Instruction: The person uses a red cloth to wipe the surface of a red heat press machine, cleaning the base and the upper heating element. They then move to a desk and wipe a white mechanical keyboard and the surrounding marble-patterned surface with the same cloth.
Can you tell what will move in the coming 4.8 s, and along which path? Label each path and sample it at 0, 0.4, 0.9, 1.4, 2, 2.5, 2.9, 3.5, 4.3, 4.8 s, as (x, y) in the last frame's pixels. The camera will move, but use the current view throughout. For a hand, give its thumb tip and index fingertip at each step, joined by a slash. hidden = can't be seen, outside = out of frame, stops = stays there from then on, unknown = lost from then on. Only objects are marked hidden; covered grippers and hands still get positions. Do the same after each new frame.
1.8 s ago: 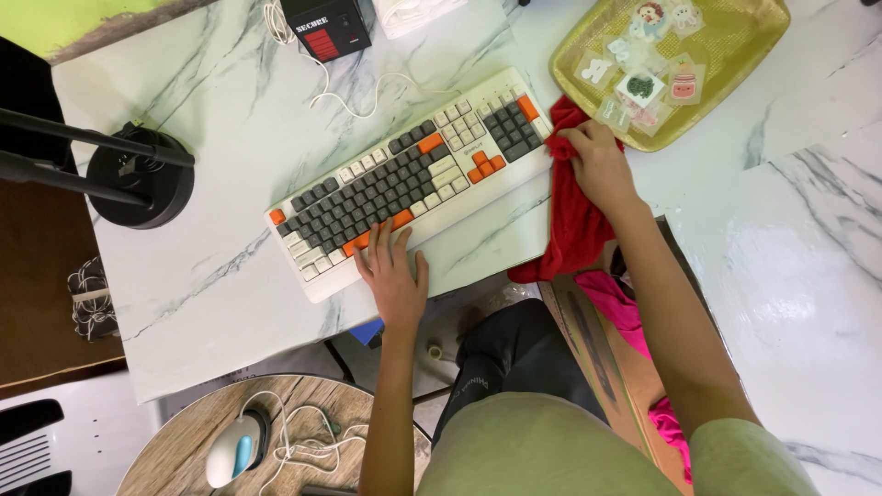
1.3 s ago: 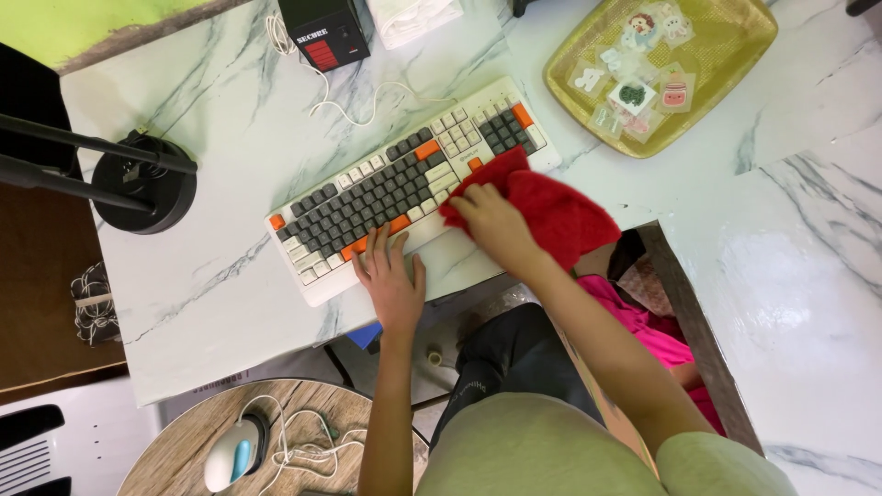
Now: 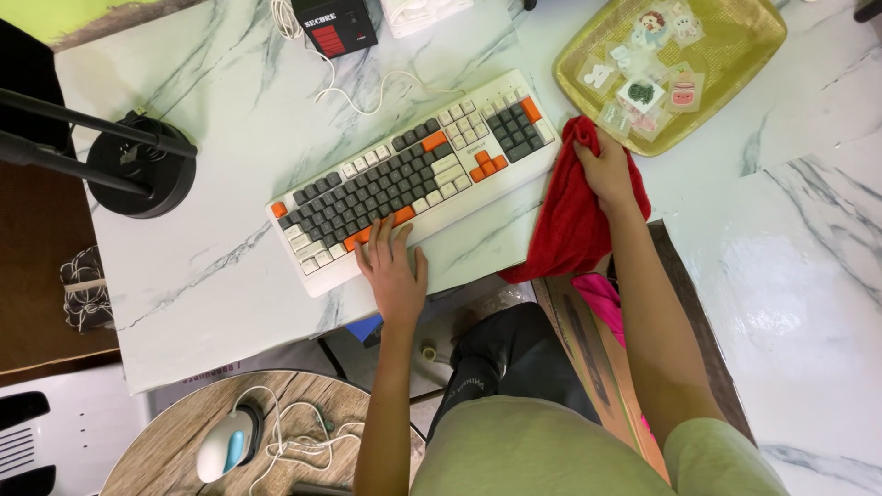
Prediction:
red cloth: (572, 214) (569, 214) (587, 187) (589, 191) (528, 218) (523, 224) (517, 213) (508, 215) (538, 209) (476, 232)
left hand: (417, 249)/(407, 227) (415, 246)/(405, 226) (418, 246)/(408, 226) (416, 247)/(408, 225) (421, 247)/(410, 225) (420, 251)/(410, 228) (419, 250)/(409, 227) (420, 250)/(409, 229) (396, 260)/(309, 249) (394, 259)/(308, 242)
right hand: (576, 143)/(574, 128) (572, 157)/(566, 134) (536, 179)/(521, 159) (541, 180)/(524, 159) (460, 217)/(447, 197) (522, 184)/(525, 162) (523, 178)/(524, 164) (500, 185)/(499, 170) (480, 204)/(483, 189) (411, 252)/(405, 226)

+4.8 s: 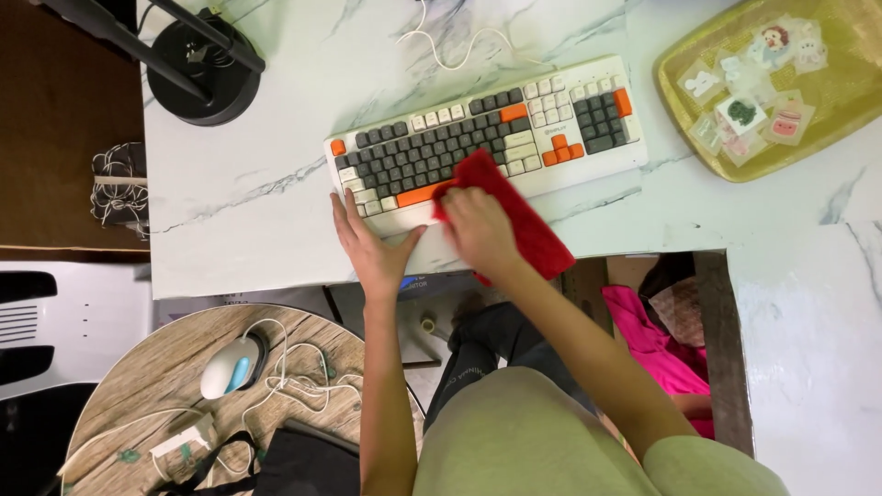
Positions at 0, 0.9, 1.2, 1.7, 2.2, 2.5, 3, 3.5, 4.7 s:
red cloth: (515, 220) (475, 236) (464, 229) (479, 224) (459, 241) (460, 257) (507, 267) (558, 257) (476, 210)
left hand: (424, 229)/(346, 191) (405, 230)/(346, 199) (408, 232)/(344, 200) (423, 226)/(350, 194) (410, 230)/(373, 203) (446, 236)/(434, 213) (489, 274)/(474, 255) (527, 274)/(527, 265) (353, 246)/(310, 233)
right hand: (445, 225)/(446, 198) (406, 233)/(401, 214) (431, 255)/(428, 221) (505, 205)/(501, 182) (469, 232)/(461, 213) (471, 251)/(458, 235) (528, 231)/(532, 223) (519, 205)/(511, 189) (434, 109)/(428, 73)

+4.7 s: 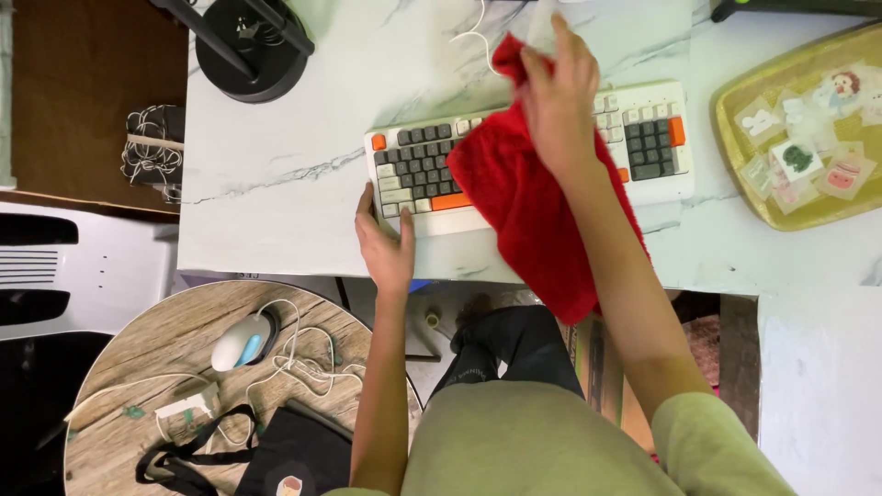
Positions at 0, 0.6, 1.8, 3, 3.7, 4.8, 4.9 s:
red cloth: (540, 200) (533, 185) (593, 225) (655, 183) (688, 221) (715, 181) (752, 154)
white mechanical keyboard: (528, 158) (528, 158) (528, 158) (528, 158) (528, 158) (530, 139) (538, 137)
left hand: (405, 211)/(367, 189) (441, 229)/(380, 196) (449, 224)/(374, 188) (583, 148)/(573, 97) (669, 209)/(666, 125) (742, 151)/(704, 113) (776, 168)/(737, 107)
right hand: (522, 86)/(527, 47) (419, 165)/(406, 124) (625, 146)/(608, 112) (701, 29)/(709, 29) (760, 128)/(773, 110) (878, 49)/(845, 44) outside

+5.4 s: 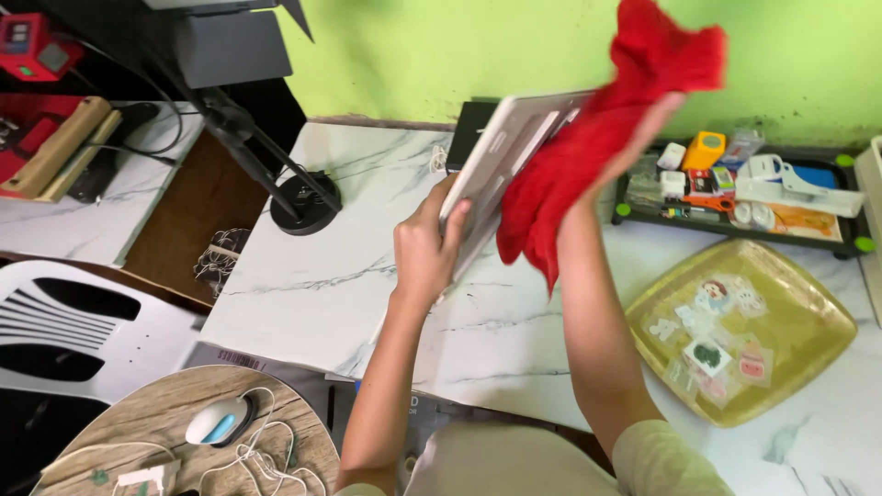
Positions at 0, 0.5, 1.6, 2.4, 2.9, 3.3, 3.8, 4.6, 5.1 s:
red cloth: (593, 135) (416, 268) (369, 175) (431, 229) (434, 179) (458, 173) (449, 167) (450, 233) (402, 208)
white mechanical keyboard: (482, 193) (416, 188) (410, 178) (416, 175) (421, 181) (430, 174) (438, 184) (429, 180) (407, 188)
left hand: (468, 200)/(456, 174) (320, 224)/(360, 193) (311, 217)/(341, 171) (365, 189)/(364, 189) (377, 189)/(377, 191) (380, 190)/(380, 190) (389, 194)/(387, 188) (377, 206)/(382, 211) (367, 226)/(377, 207)
right hand: (669, 112)/(661, 65) (386, 242)/(355, 212) (340, 147)/(335, 105) (414, 211)/(429, 166) (433, 91)/(449, 28) (474, 96)/(479, 35) (459, 121)/(457, 65) (441, 220)/(450, 185) (369, 225)/(366, 174)

